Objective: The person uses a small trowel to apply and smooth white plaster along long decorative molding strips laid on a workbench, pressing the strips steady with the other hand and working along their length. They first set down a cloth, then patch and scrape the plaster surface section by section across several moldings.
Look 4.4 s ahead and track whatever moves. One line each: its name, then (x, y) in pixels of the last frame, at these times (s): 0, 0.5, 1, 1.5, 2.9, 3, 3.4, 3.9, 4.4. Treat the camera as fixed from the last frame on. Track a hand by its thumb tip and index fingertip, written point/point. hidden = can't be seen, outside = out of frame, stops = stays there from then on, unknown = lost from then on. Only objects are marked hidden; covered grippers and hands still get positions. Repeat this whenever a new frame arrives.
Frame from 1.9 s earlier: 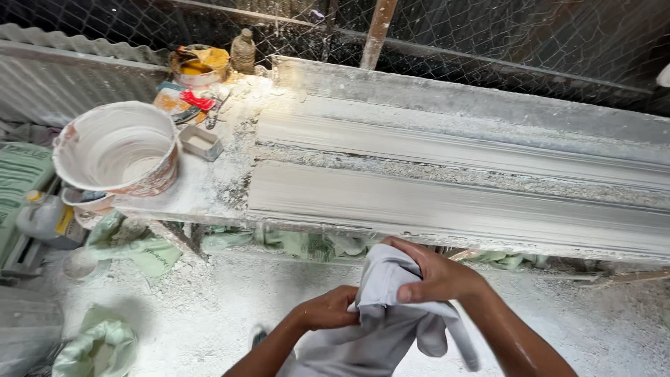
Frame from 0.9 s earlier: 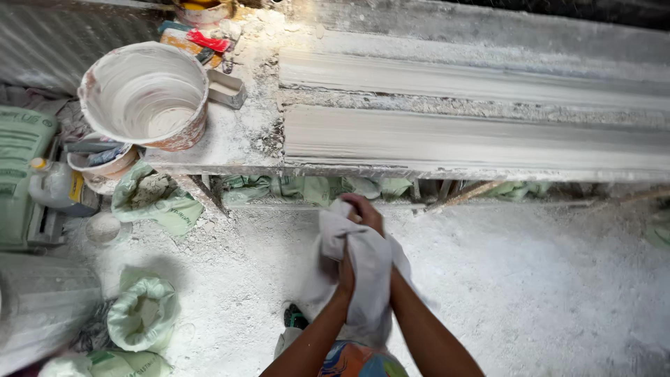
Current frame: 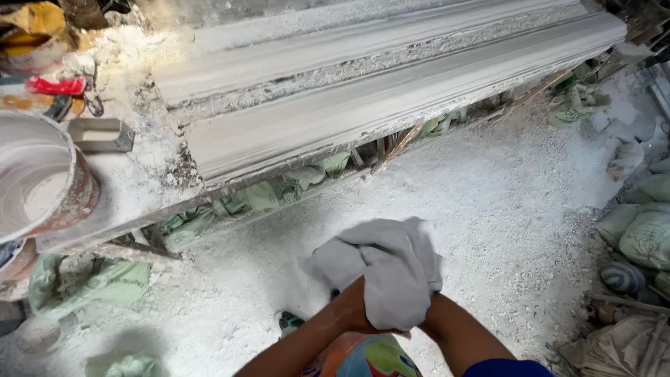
pale gray cloth: (385, 267) (339, 271) (320, 199) (335, 137) outside outside outside outside hidden
small narrow-bladed trowel: (93, 99) (93, 99) (93, 99) (93, 99) (93, 99) (93, 99) (93, 99) (61, 90) (157, 195)
left hand: (404, 288)/(411, 286) (359, 272)/(363, 268) (340, 148)/(351, 137) (321, 156)/(322, 150) unknown
right hand: (325, 230)/(316, 227) (382, 292)/(378, 286) (349, 163)/(328, 153) (348, 109)/(319, 99) (290, 130)/(286, 120) (291, 135)/(285, 124) (265, 147)/(255, 138) stops

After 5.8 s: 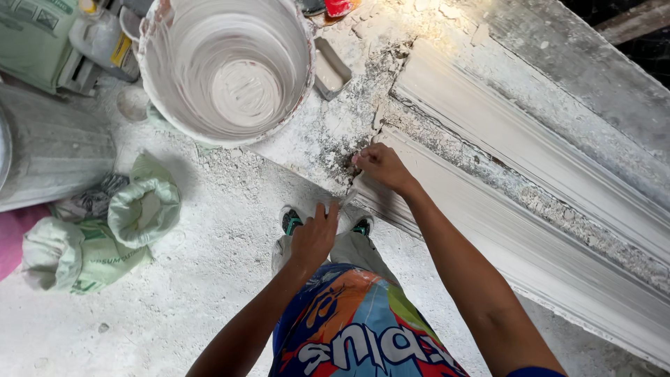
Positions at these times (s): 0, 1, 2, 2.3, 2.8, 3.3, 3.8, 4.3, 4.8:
small narrow-bladed trowel: (344, 197) (357, 182) (354, 182) (358, 183) (361, 181) (344, 184) (361, 180) (364, 177) (369, 167)
left hand: (330, 226)/(331, 204) (347, 203)/(345, 200) (344, 201)/(343, 192) (343, 206)/(342, 195) (344, 205)/(343, 195) (335, 202)/(332, 195) (341, 199)/(340, 193) (350, 191)/(348, 189) (354, 188)/(354, 187)
right hand: (349, 157)/(365, 170) (367, 157)/(364, 159) (382, 176)/(373, 157) (367, 187)/(374, 157) (365, 188)/(371, 158) (362, 181)/(364, 178) (378, 176)/(384, 179) (380, 167)/(384, 164) (380, 161)/(382, 161)

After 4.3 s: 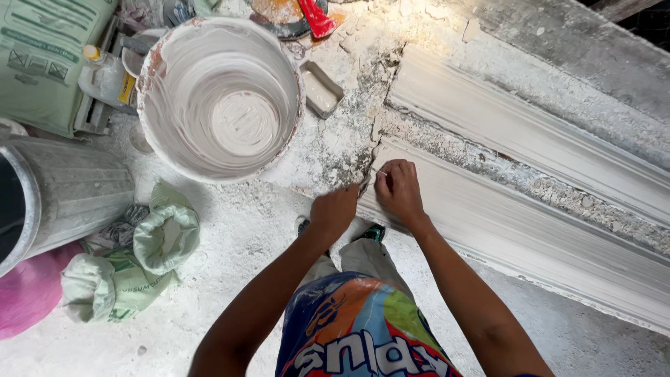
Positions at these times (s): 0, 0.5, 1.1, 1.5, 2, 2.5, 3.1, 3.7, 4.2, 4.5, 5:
small narrow-bladed trowel: (362, 187) (366, 178) (369, 178) (368, 175) (369, 172) (362, 180) (371, 161) (373, 144) (375, 129) (418, 191) (449, 185)
left hand: (353, 200)/(351, 197) (357, 196)/(357, 194) (360, 195)/(358, 191) (355, 195)/(353, 187) (360, 192)/(358, 186) (349, 197)/(344, 194) (369, 181)/(362, 185) (361, 159)/(359, 159) (376, 150)/(368, 156) (406, 184)/(398, 180) (415, 186)/(409, 179)
right hand: (380, 174)/(383, 171) (379, 168)/(382, 167) (380, 164)/(381, 161) (381, 164)/(383, 162) (380, 165)/(382, 164) (382, 180)/(383, 178) (384, 177)/(386, 177) (383, 174)/(385, 173) (399, 175)/(413, 149) (429, 212)/(422, 182) (455, 191)/(441, 174)

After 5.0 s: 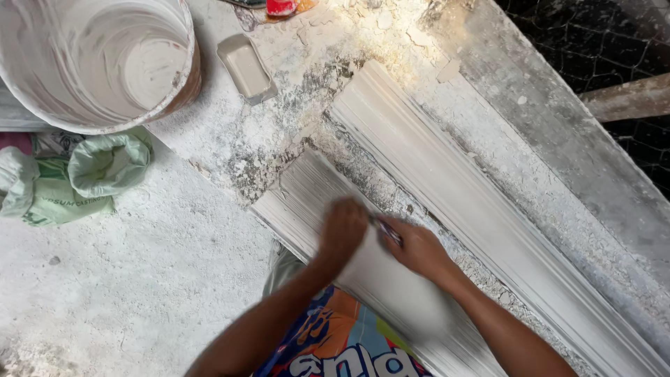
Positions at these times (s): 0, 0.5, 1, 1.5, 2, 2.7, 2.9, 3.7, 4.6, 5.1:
small narrow-bladed trowel: (381, 224) (376, 221) (338, 173) (336, 187) (439, 288) outside outside outside outside outside
left hand: (351, 211)/(349, 201) (346, 205)/(345, 199) (337, 193)/(336, 188) (319, 173)/(335, 179) (424, 273)/(427, 273) (547, 372)/(545, 370) outside outside outside outside
right hand: (379, 232)/(375, 210) (370, 228)/(368, 204) (318, 260)/(332, 221) (417, 319)/(460, 343) (411, 309)/(459, 338) outside outside outside outside outside

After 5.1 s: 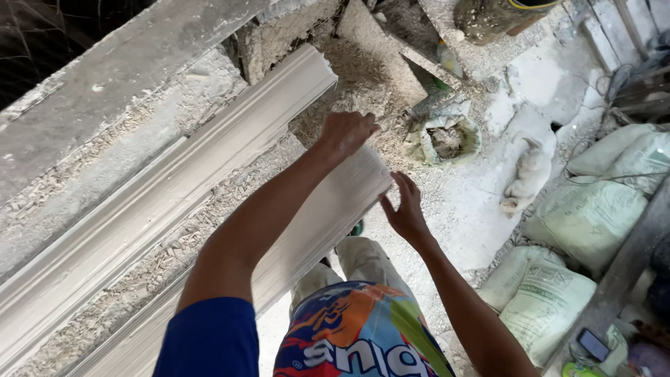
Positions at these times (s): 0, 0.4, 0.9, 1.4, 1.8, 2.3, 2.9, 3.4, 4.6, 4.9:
small narrow-bladed trowel: (362, 182) (401, 193) (396, 181) (399, 176) (389, 171) (387, 158) (397, 124) (393, 167) (237, 357) outside
left hand: (377, 129)/(363, 133) (392, 189)/(389, 202) (327, 172)/(318, 159) (328, 169)/(318, 156) (329, 169)/(318, 156) (331, 167)/(320, 152) (331, 168)/(319, 153) (330, 171)/(317, 156) (250, 356)/(249, 347) outside
right hand: (372, 193)/(388, 164) (404, 209)/(399, 193) (407, 186)/(399, 177) (399, 182)/(391, 173) (393, 176)/(386, 163) (381, 159)/(372, 148) (388, 136)/(381, 129) (392, 178)/(383, 171) (303, 335)/(274, 331) outside

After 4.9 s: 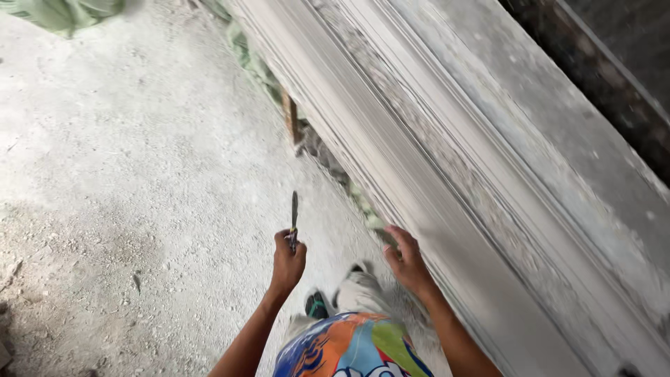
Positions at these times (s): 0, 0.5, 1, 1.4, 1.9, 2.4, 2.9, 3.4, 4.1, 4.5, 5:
small narrow-bladed trowel: (294, 222) (255, 127) outside outside outside outside outside outside (255, 44) (291, 94) (365, 182)
left hand: (302, 239)/(292, 227) (259, 138)/(253, 134) outside outside outside outside outside outside (238, 45)/(242, 45) (275, 96)/(283, 97) (343, 182)/(349, 183)
right hand: (384, 247)/(386, 227) (330, 94)/(336, 73) (255, 12)/outside outside (243, 3)/outside outside outside (243, 20)/(264, 1) (256, 67)/(283, 74) (244, 107)/(264, 127) (260, 226)/(274, 239)

